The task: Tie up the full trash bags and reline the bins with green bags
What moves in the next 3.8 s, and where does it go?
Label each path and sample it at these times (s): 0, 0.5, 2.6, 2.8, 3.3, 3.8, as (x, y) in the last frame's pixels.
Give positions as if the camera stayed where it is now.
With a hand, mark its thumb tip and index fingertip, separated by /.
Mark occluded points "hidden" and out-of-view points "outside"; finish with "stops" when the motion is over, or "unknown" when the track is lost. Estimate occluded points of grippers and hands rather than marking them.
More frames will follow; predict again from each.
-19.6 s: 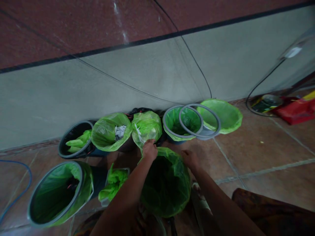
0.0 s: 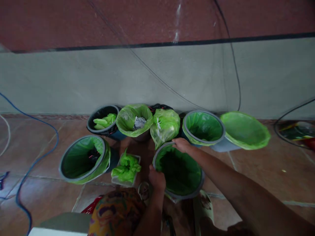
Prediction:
left hand: (156, 170)/(153, 163) (154, 169)/(150, 162) (150, 163)/(153, 159) stops
right hand: (173, 146)/(173, 145) (192, 166)/(194, 164) unknown

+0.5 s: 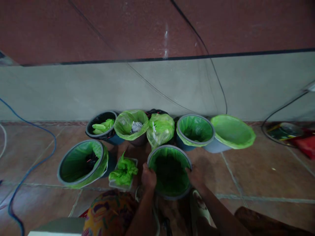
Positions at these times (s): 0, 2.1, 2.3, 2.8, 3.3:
left hand: (151, 171)/(148, 165) (148, 166)/(150, 162) stops

